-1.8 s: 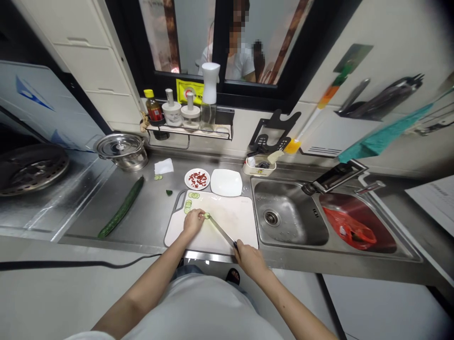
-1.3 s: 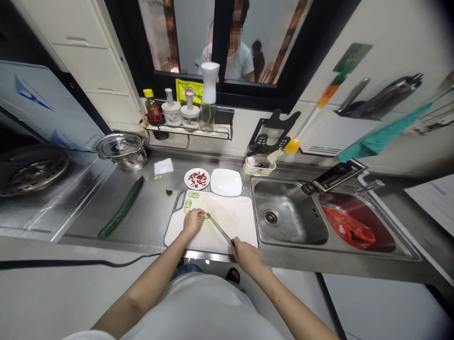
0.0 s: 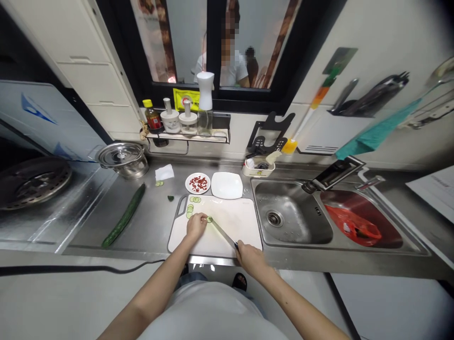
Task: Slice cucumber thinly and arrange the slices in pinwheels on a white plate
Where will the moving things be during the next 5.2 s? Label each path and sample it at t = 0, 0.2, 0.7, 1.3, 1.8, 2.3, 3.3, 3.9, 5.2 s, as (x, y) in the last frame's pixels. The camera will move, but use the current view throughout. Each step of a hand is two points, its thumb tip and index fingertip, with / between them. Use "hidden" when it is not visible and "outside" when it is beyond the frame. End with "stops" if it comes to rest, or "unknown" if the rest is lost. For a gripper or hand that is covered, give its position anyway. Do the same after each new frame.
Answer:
kitchen knife with black handle: (227, 237) (226, 235) (226, 235) (229, 239) (232, 233) (231, 232) (234, 232) (237, 232) (228, 234)
thin cucumber slice: (210, 219) (210, 219) (209, 220) (209, 219) (207, 223) (189, 218) hidden (189, 219) hidden
thin cucumber slice: hidden hidden hidden hidden hidden (198, 200) (198, 200) (199, 198) (208, 214)
left hand: (204, 220)/(206, 217) (204, 220)/(206, 217) (204, 220)/(206, 217) (207, 220)/(207, 217) (207, 222)/(204, 222) (187, 218)/(186, 217) (193, 205)/(194, 201) (197, 198)/(200, 198) (203, 213)/(205, 211)

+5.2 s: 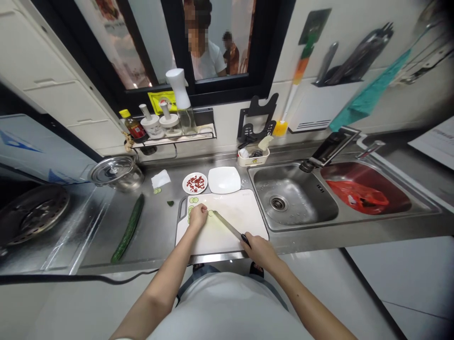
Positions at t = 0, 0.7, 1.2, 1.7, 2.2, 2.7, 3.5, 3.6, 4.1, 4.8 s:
kitchen knife with black handle: (232, 229) (230, 229) (227, 225) (227, 225) (229, 227) (227, 226) (228, 223) (229, 224) (234, 232) (245, 230)
right hand: (243, 240)/(245, 242) (242, 240)/(243, 240) (239, 236)/(239, 236) (239, 236)/(239, 236) (243, 240)/(243, 239) (240, 237)/(240, 236) (242, 231)/(241, 230) (242, 233)/(241, 232) (248, 245)/(249, 245) (255, 246)/(256, 248)

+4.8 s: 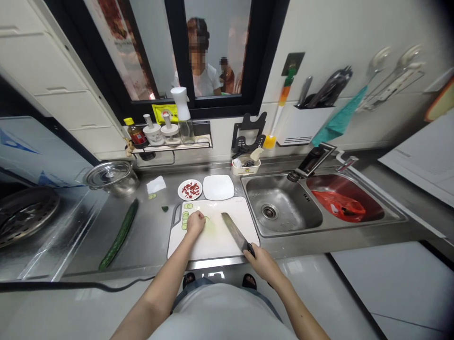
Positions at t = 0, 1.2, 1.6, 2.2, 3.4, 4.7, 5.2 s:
kitchen knife with black handle: (237, 234) (232, 232) (231, 230) (232, 228) (221, 234) (219, 232) (218, 231)
thin cucumber slice: (206, 220) (185, 227) (186, 229) (186, 229) hidden hidden hidden
thin cucumber slice: (190, 206) (190, 206) (190, 206) hidden (203, 219) stops
left hand: (202, 219)/(203, 218) (182, 228)/(183, 228) (187, 211)/(185, 206) unknown
right hand: (246, 250)/(247, 252) (241, 246)/(242, 248) (239, 245)/(240, 247) (242, 243)/(243, 245) (231, 246)/(235, 247) (229, 242)/(231, 243) (228, 242)/(230, 242)

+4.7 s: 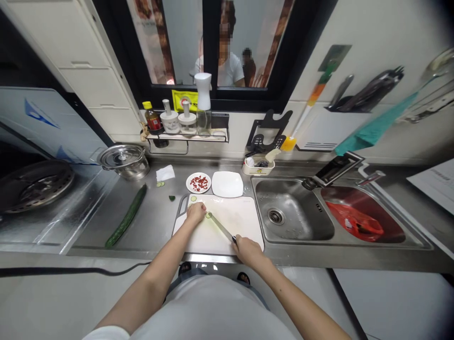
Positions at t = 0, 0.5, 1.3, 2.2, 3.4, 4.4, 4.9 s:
kitchen knife with black handle: (224, 230) (223, 228) (223, 229) (228, 233) (234, 231) stops
thin cucumber slice: (209, 214) (209, 215) (209, 215) (210, 214) (196, 222) (189, 226) (189, 226)
left hand: (204, 211)/(204, 210) (205, 211)/(204, 210) (205, 211)/(204, 210) (206, 213)/(206, 211) (195, 221)/(196, 218) (185, 219)/(184, 214) (193, 200)/(191, 197)
right hand: (234, 242)/(235, 243) (233, 241)/(234, 242) (233, 240)/(235, 240) (239, 246)/(241, 248) stops

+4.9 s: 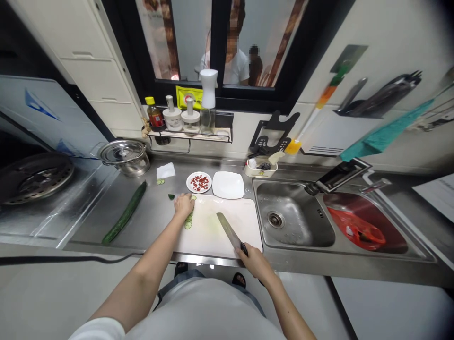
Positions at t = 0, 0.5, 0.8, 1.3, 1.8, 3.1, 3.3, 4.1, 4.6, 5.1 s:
thin cucumber slice: (194, 198) (194, 198) (199, 201) (212, 218) stops
left hand: (192, 199)/(191, 197) (192, 199)/(192, 196) (196, 200)/(197, 198) (207, 215)/(210, 212) stops

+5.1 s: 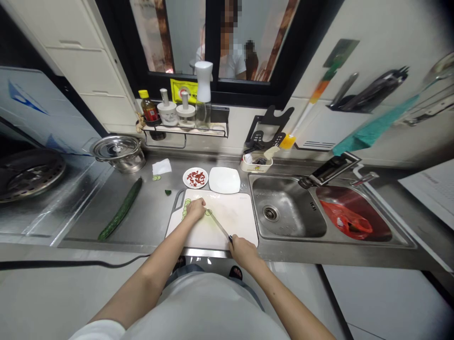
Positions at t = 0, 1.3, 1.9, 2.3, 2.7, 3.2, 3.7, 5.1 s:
kitchen knife with black handle: (222, 229) (230, 227) (229, 224) (230, 222) (246, 215) (249, 216) (248, 215) (247, 221)
thin cucumber slice: (209, 212) (210, 212) (194, 220) (186, 223) (185, 222) (185, 222) (185, 222) hidden
left hand: (204, 208)/(204, 205) (206, 211)/(207, 211) (193, 218)/(192, 216) (183, 222)/(181, 216) (180, 223)/(179, 216) (181, 221)/(178, 215) (187, 222)/(187, 216) (215, 189)/(214, 190)
right hand: (232, 242)/(233, 243) (237, 244)/(237, 247) (234, 240)/(235, 246) (235, 238)/(237, 242) (247, 229)/(249, 230) (250, 225)/(252, 229) (250, 228)/(253, 228) (239, 190)/(240, 190)

